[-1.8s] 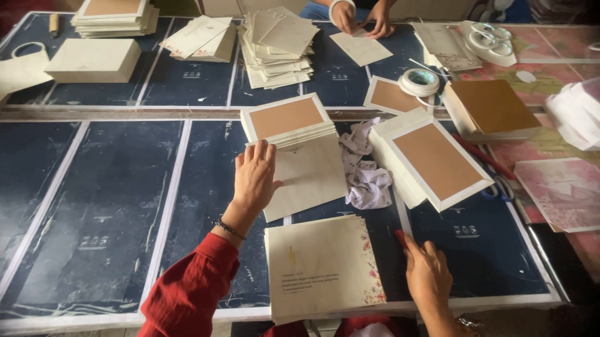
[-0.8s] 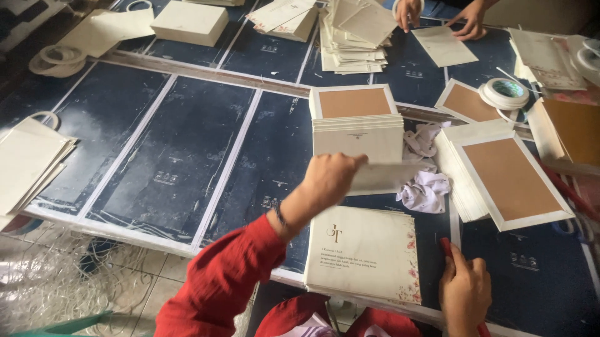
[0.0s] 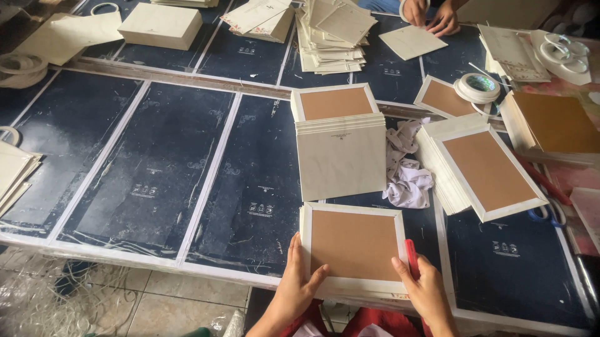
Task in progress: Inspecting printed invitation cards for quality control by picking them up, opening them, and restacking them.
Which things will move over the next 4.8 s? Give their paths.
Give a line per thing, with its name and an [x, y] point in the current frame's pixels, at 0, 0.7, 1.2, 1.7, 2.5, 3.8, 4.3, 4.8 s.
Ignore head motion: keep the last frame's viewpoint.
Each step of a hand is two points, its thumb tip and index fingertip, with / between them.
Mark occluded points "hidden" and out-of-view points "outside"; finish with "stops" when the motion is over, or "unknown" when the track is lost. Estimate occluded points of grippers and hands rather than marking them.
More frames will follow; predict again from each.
red stick-shaped folding tool: [415, 271] [420, 262] [436, 252] [427, 260] [423, 276] [437, 257] [446, 279] [436, 255]
cream invitation cover with brown inner panel: [353, 246] [360, 241] [359, 234] stops
cream floral JT invitation card: hidden hidden hidden hidden hidden [1, 182] [36, 177] [226, 189]
left hand: [326, 265]/[299, 232] [305, 244]/[303, 225] [284, 120]/[274, 122] [323, 38]/[308, 47] [313, 61]/[300, 63] [36, 195]/[11, 199] [22, 181]/[13, 154] [258, 219]/[254, 217]
right hand: [395, 263]/[407, 279] [412, 250]/[404, 248] [419, 254]/[438, 256] [414, 256]/[429, 259] [411, 270]/[427, 274] [429, 258]/[445, 260] [420, 253]/[436, 254] [424, 253]/[437, 255]

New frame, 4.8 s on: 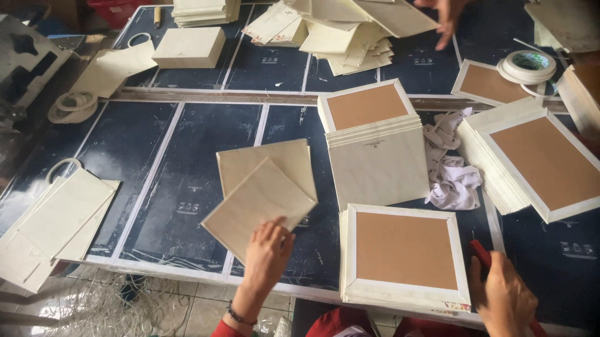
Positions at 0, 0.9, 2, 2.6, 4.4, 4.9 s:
red stick-shaped folding tool: [489, 264] [380, 211] [478, 276] [455, 313] hidden outside
cream floral JT invitation card: [260, 208] [267, 237] [398, 300] outside [278, 196] [357, 231]
cream floral JT invitation card: [272, 161] [273, 198] stops
left hand: [293, 235]/[290, 233] [235, 257]/[238, 259] [361, 277]/[360, 271] [411, 293]/[413, 287] [243, 225]/[232, 228] [299, 241]/[288, 231]
right hand: [475, 262]/[491, 264] [351, 232]/[349, 205] [439, 261]/[445, 263] [430, 288]/[423, 277] unknown

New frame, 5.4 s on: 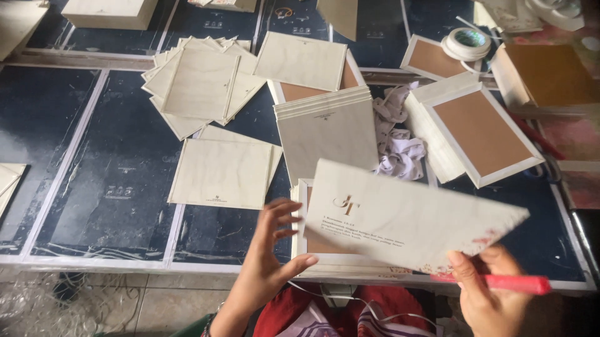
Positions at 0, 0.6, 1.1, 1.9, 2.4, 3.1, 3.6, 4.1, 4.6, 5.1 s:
red stick-shaped folding tool: [492, 282] [439, 261] [432, 260] [429, 259] [425, 256] [422, 249] [399, 243] [398, 242] [409, 249] [414, 271]
cream floral JT invitation card: [408, 221] [361, 225] [357, 228] [352, 227] [339, 231] [336, 230] [330, 230] [328, 232] [335, 236] [337, 232]
left hand: [317, 258]/[299, 208] [301, 241]/[296, 242] [302, 241]/[296, 243] [299, 244]/[290, 245] [293, 242]/[287, 248] [292, 245]/[283, 249] [290, 242]/[280, 249] [289, 244]/[279, 251] [294, 255]/[277, 231] [308, 271]/[291, 236]
right hand: [458, 255]/[465, 249] [412, 246]/[416, 219] [406, 245]/[412, 219] [404, 243]/[412, 225] [399, 242]/[405, 230] [398, 240]/[405, 225] [389, 245]/[389, 228] [391, 241]/[387, 226] [393, 252]/[393, 224] [397, 269]/[399, 241]

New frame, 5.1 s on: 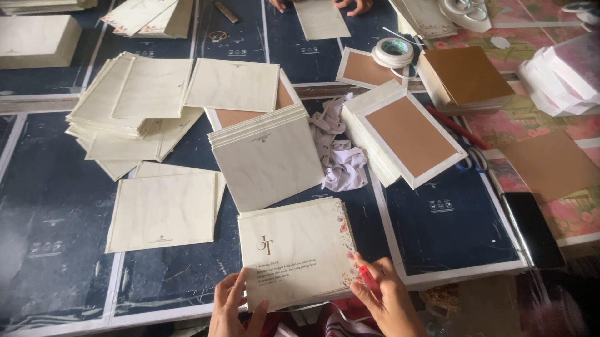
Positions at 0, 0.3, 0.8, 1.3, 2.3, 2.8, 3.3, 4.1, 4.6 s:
red stick-shaped folding tool: [371, 283] [377, 275] [389, 287] [277, 254] [371, 249] [326, 226] [392, 255] [394, 265] [380, 262]
cream invitation cover with brown inner panel: [268, 163] [268, 163] [268, 163] [268, 163] [268, 163] [268, 163] [276, 165] [316, 251] [316, 247]
cream floral JT invitation card: [298, 253] [303, 254] [306, 242] [296, 209] [308, 252] [301, 255] [308, 252] hidden hidden
left hand: [267, 302]/[246, 268] [261, 301]/[249, 273] [235, 288]/[240, 257] [232, 239]/[239, 214] [256, 270]/[242, 233] [257, 265]/[250, 239] [251, 178]/[236, 141] [293, 321]/[290, 298] [204, 234]/[188, 214]
right hand: [355, 283]/[355, 254] [375, 276]/[358, 266] [382, 274]/[372, 262] [278, 254]/[252, 234] [360, 216]/[360, 203] [327, 220]/[311, 198] [388, 227]/[385, 223] [377, 259]/[371, 242] [359, 268]/[366, 248]

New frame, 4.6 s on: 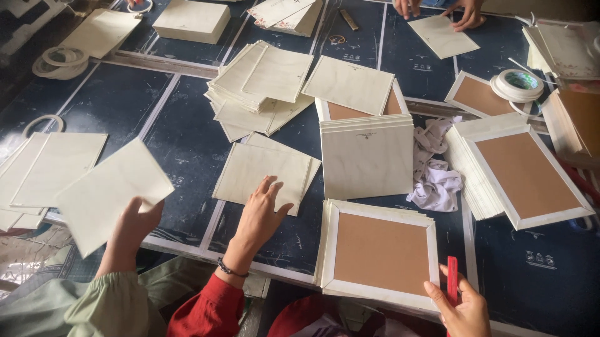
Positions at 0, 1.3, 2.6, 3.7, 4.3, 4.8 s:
red stick-shaped folding tool: [452, 288] [463, 278] [313, 175] [469, 261] [440, 304] [439, 298]
cream invitation cover with brown inner panel: [382, 253] [384, 253] [404, 245] stops
cream floral JT invitation card: [261, 178] [237, 172] [224, 195] [377, 243] [421, 320] [419, 325]
left hand: [290, 205]/[282, 184] [199, 178]/[183, 183] [180, 225]/[162, 232] [326, 254]/[309, 241] [405, 276]/[405, 268] [403, 286]/[407, 273]
right hand: [427, 285]/[438, 270] [436, 279]/[447, 264] [313, 198]/[299, 176] [433, 245]/[444, 258] [429, 278]/[437, 259] [423, 275]/[419, 265]

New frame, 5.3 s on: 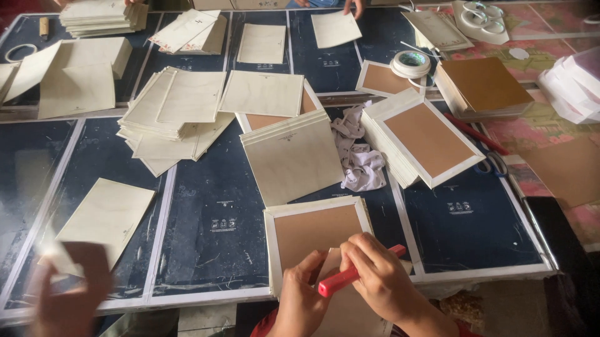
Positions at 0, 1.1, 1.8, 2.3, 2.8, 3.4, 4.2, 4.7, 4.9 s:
red stick-shaped folding tool: [361, 271] [411, 261] [392, 250] [371, 249] [461, 261] [445, 266] [427, 273] [410, 253] [406, 254]
cream floral JT invitation card: [352, 307] [339, 281] [348, 289] [345, 295] [312, 262] [155, 191] [345, 249] [332, 243] [330, 243]
left hand: [340, 271]/[333, 277] [294, 270]/[292, 268] [309, 288]/[307, 283] [310, 292]/[310, 288] [253, 262]/[242, 264] [136, 237]/[123, 250] [264, 239]/[278, 224] [281, 267]/[275, 271] [279, 267]/[275, 270]
right hand: [350, 253]/[345, 265] [388, 241]/[383, 229] [373, 237]/[372, 236] [366, 239]/[369, 235] [452, 237]/[443, 233] [459, 310]/[451, 306] [404, 262]/[404, 250] [384, 248]/[389, 220] [381, 248]/[385, 221]

